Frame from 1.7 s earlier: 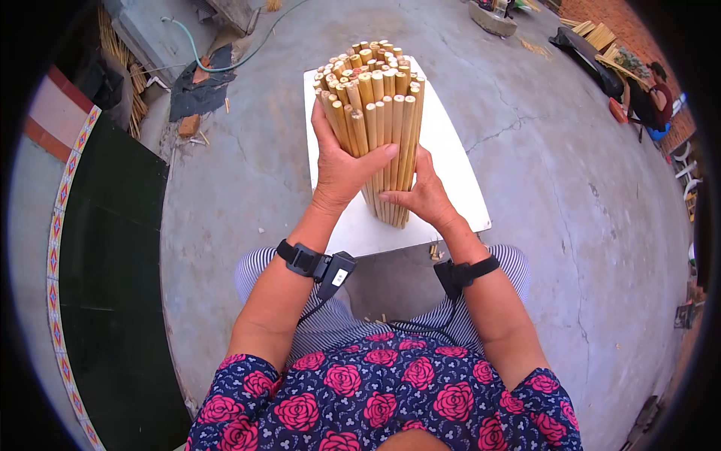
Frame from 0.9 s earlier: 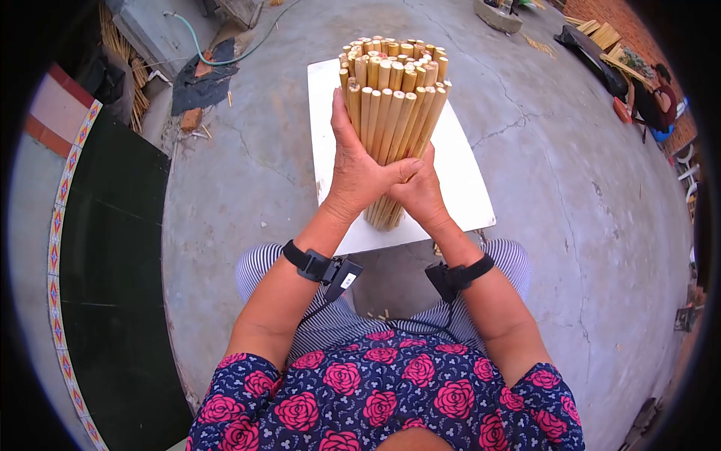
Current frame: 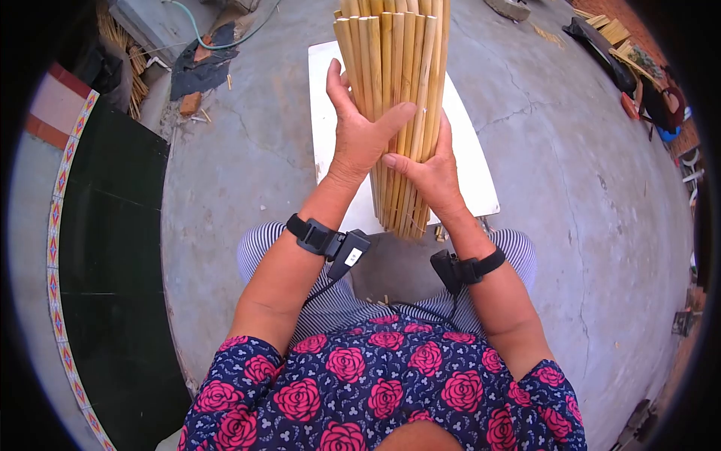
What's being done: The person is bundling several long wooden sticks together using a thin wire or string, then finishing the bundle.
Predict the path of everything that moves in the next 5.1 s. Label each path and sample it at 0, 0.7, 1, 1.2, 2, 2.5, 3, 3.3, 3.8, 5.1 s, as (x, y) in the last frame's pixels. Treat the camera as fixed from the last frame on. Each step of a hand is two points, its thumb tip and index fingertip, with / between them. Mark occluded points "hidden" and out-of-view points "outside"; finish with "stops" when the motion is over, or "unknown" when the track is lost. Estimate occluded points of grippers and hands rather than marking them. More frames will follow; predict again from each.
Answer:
bundle of long wooden sticks: (397, 113) (402, 105) (391, 93) (363, 81) (274, 89) (278, 85) (307, 89) (332, 93) (312, 94) (441, 125)
thin binding string: hidden hidden (398, 212) (388, 194) (363, 167) (386, 158) (419, 154) (423, 156) (429, 155) hidden
left hand: (413, 107)/(339, 65) (436, 134)/(361, 76) (417, 116)/(358, 71) (386, 92)/(312, 56) (253, 77)/(210, 76) (265, 68)/(229, 58) (314, 73)/(265, 52) (333, 81)/(288, 53) (323, 83)/(273, 62) (441, 159)/(409, 78)
right hand: (385, 158)/(430, 102) (387, 158)/(442, 98) (394, 152)/(439, 90) (437, 123)/(451, 101) (389, 179)/(372, 174) (377, 176)/(370, 179) (442, 153)/(430, 162) (446, 154)/(433, 164) (477, 149)/(470, 158) (422, 177)/(439, 117)

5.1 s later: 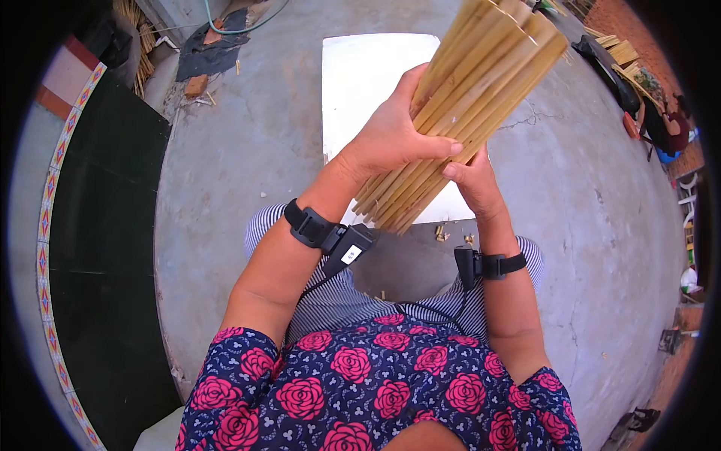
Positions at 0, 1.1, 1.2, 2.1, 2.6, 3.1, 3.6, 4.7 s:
bundle of long wooden sticks: (462, 118) (455, 121) (456, 117) (449, 111) (428, 114) (411, 99) (407, 102) (395, 119)
thin binding string: hidden (390, 239) (392, 236) (409, 230) (418, 227) (401, 204) hidden hidden
left hand: (463, 148)/(435, 70) (470, 142)/(411, 83) (472, 136)/(415, 76) (469, 150)/(405, 93) (431, 108)/(402, 73) (404, 74)/(373, 60) (395, 69)/(384, 60) (358, 69)/(384, 65)
right hand: (440, 167)/(456, 112) (428, 158)/(476, 121) (431, 157)/(479, 114) (426, 151)/(469, 110) (443, 179)/(490, 123) (419, 162)/(455, 106) (423, 169)/(456, 106) (441, 178)/(426, 142)

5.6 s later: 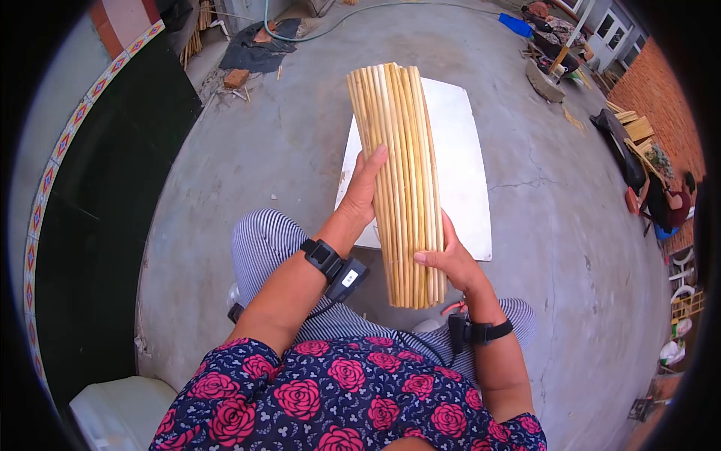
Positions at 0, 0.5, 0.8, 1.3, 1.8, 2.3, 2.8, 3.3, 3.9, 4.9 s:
bundle of long wooden sticks: (403, 183) (404, 198) (413, 204) (412, 207) (423, 207) (422, 207) (422, 207) (420, 215) (427, 208) (457, 207)
left hand: (384, 146)/(397, 144) (380, 150)/(408, 158) (393, 155)/(420, 165) (383, 151)/(414, 157) (394, 151)/(416, 156) (418, 169)/(413, 160) (424, 172)/(406, 158) (414, 168)/(396, 165) (411, 169)/(417, 167) (435, 222)/(422, 213)
right hand: (416, 255)/(429, 205) (424, 249)/(436, 205) (436, 217)/(439, 190) (449, 205)/(435, 191) (441, 216)/(432, 202) (431, 222)/(446, 195) (423, 230)/(449, 194) (431, 219)/(446, 198) (451, 210)/(442, 200) (468, 206)/(469, 198)

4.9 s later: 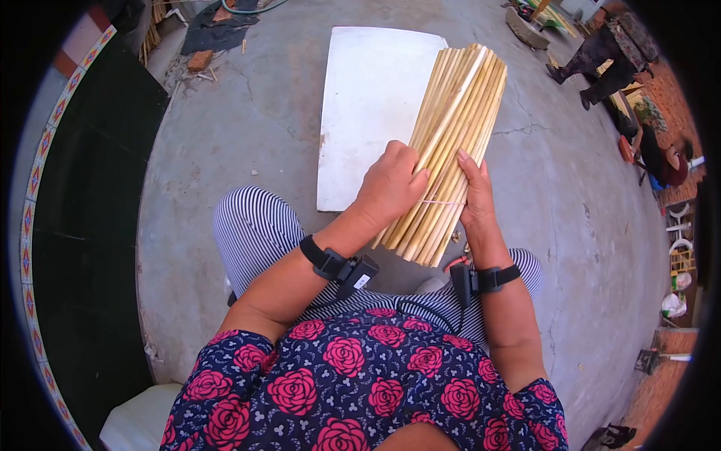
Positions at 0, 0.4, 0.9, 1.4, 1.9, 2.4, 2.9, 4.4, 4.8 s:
bundle of long wooden sticks: (448, 156) (440, 152) (437, 157) (429, 156) (428, 157) (425, 157) (424, 160) (427, 170) (433, 172)
left hand: (426, 174)/(410, 165) (426, 158)/(413, 156) (426, 176)/(426, 154) (441, 185)/(423, 125) (448, 190)/(396, 141) (423, 159)/(412, 142) (419, 145)/(384, 132) (422, 148)/(421, 149) (421, 147)/(418, 153)
right hand: (460, 154)/(460, 146) (447, 156)/(452, 145) (445, 158)/(449, 144) (445, 155)/(443, 142) (435, 160)/(443, 142) (442, 163)/(441, 147) (427, 174)/(439, 145) (437, 169)/(443, 153) (445, 163)/(445, 153)

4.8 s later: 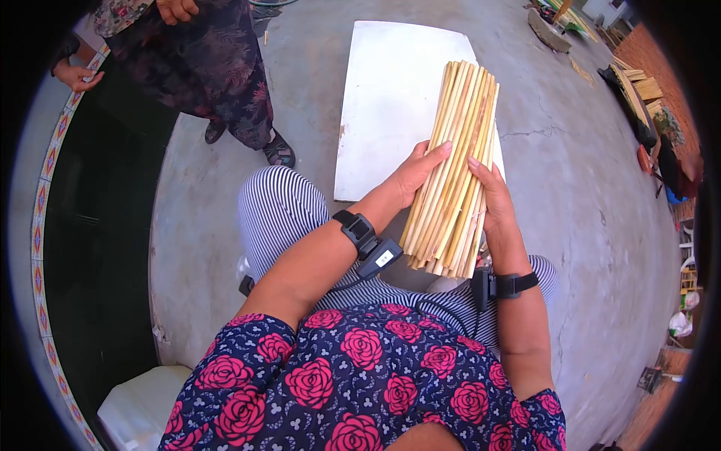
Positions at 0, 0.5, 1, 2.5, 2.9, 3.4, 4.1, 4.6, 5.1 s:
bundle of long wooden sticks: (457, 169) (463, 170) (461, 174) (452, 174) (418, 162) (418, 165) (422, 167) (419, 162) (415, 159)
thin binding string: hidden hidden hidden hidden hidden (466, 216) (485, 192) (468, 207) (474, 187)
left hand: (448, 143)/(443, 150) (461, 151)/(448, 153) (456, 154)/(439, 153) (460, 165)/(433, 151) (425, 164)/(385, 143) (420, 171)/(391, 144) (438, 208)/(448, 171) (442, 211)/(444, 186) (439, 205)/(442, 179)
right hand: (470, 161)/(470, 151) (482, 160)/(474, 153) (481, 158)/(471, 153) (467, 161)/(463, 157) (450, 161)/(444, 165) (473, 200)/(473, 203) (537, 169)/(532, 163) (490, 207)/(498, 207) (499, 186)/(496, 187)

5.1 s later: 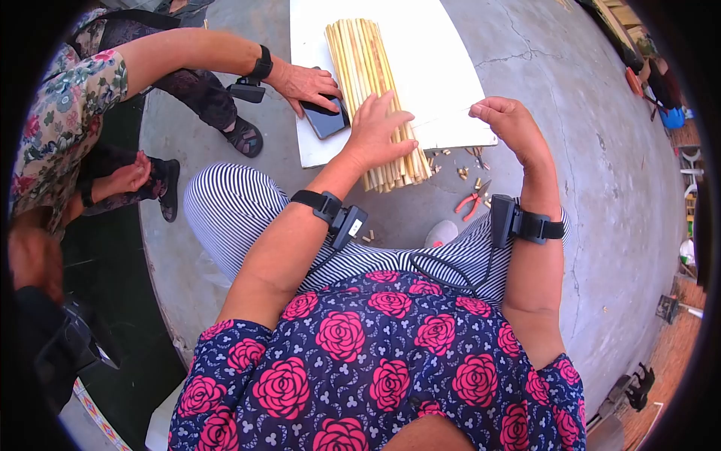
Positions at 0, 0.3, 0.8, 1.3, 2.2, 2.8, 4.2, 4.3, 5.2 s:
thin binding string: (445, 117) (448, 111) (445, 110) (438, 115) (425, 128) (413, 145) hidden hidden hidden
left hand: (412, 146)/(410, 118) (414, 146)/(411, 119) (417, 144)/(405, 108) (414, 150)/(400, 110) (398, 136)/(399, 111) (402, 139)/(402, 114) (406, 139)/(394, 103) stops
right hand: (474, 110)/(471, 113) (478, 98)/(481, 101) (475, 91)/(476, 98) (461, 100)/(460, 107) (434, 121)/(435, 127) (414, 144)/(423, 151) (403, 162)/(430, 160) (401, 159)/(426, 160) (406, 156)/(427, 160)

